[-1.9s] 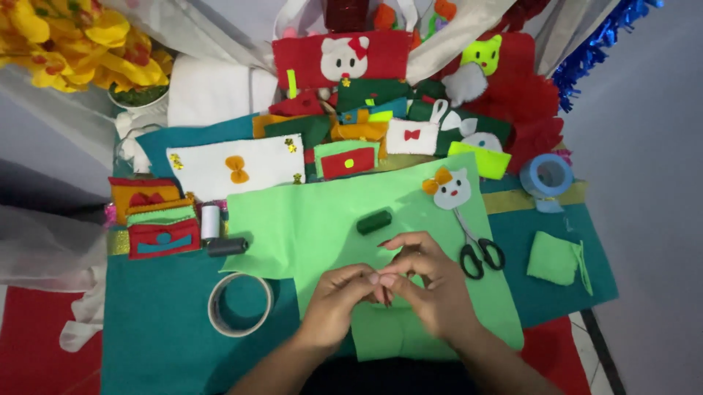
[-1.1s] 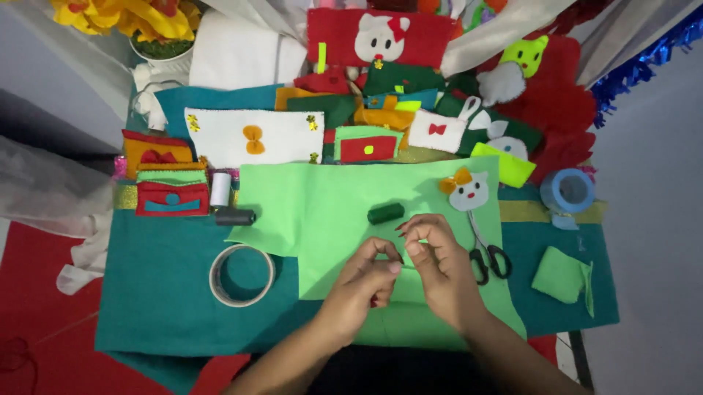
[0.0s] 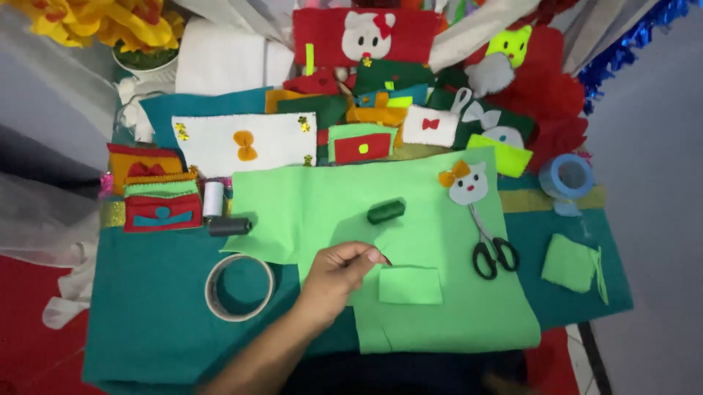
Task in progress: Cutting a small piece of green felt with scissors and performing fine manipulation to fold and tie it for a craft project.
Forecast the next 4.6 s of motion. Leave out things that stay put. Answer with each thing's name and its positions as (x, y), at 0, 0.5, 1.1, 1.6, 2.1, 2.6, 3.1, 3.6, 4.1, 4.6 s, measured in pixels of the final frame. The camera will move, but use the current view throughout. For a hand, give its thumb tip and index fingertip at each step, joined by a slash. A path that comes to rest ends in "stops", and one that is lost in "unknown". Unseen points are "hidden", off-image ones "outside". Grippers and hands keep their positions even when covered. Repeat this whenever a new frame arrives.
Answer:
thin green thread with needle: (387, 261) (394, 265) (407, 281) (410, 288) (419, 299) (417, 302) (417, 304) (418, 302) (410, 294) (412, 298)
left hand: (379, 254)/(386, 264) (386, 260)/(392, 262) (400, 288)/(407, 286) (404, 293)/(411, 298) (406, 309)/(414, 317) (404, 310)/(410, 323) (406, 310)/(411, 323) (407, 309)/(412, 322) (401, 302)/(410, 308) (404, 301)/(412, 297)

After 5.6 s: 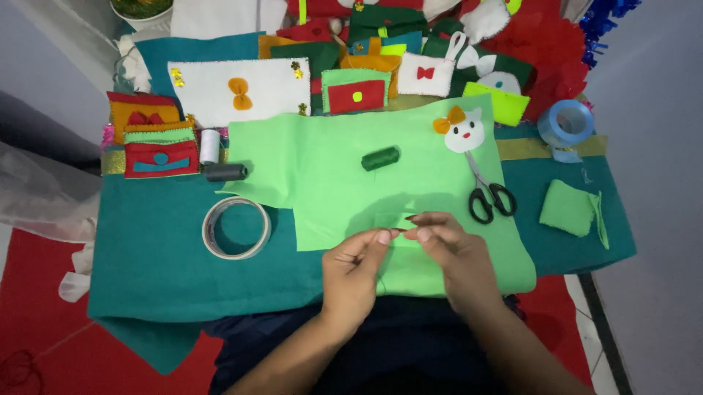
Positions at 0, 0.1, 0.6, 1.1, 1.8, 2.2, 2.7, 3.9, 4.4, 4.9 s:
thin green thread with needle: (401, 232) (401, 239) (417, 239) (410, 235) (428, 225) (432, 253) (445, 256) (475, 226) (489, 205) (490, 226)
left hand: (387, 236)/(397, 234) (392, 240)/(402, 238) (409, 251)/(417, 257) (381, 233)/(383, 250) (420, 224)/(424, 225) (430, 258)/(431, 265) (444, 262)/(443, 262) (454, 221)/(470, 224) (475, 203)/(487, 196) (478, 216)/(501, 205)
right hand: (420, 232)/(406, 230) (412, 237)/(395, 234) (424, 226)/(418, 224) (438, 219)/(432, 219) (440, 229)/(433, 226) (448, 250)/(435, 249) (450, 257)/(452, 244) (499, 227)/(479, 222) (503, 195)/(479, 198) (491, 213)/(470, 199)

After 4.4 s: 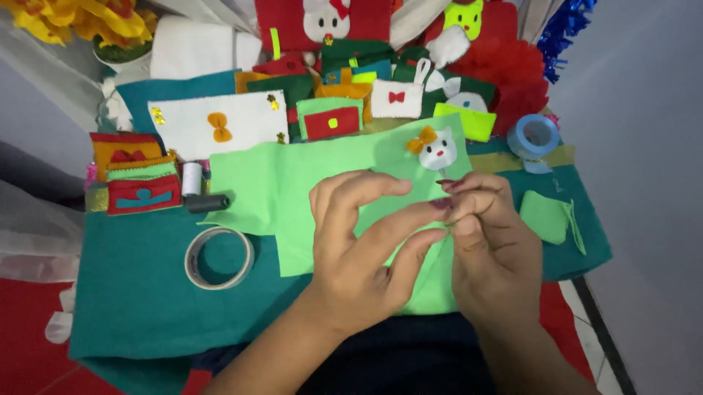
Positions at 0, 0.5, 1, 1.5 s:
thin green thread with needle: (449, 225) (452, 244) (440, 232) (403, 226)
left hand: (432, 224)/(443, 217) (441, 236)/(459, 225) (429, 234)/(446, 219) (393, 203)/(407, 211)
right hand: (463, 214)/(443, 217) (454, 231)/(434, 219) (440, 231)/(424, 221) (405, 240)/(401, 245)

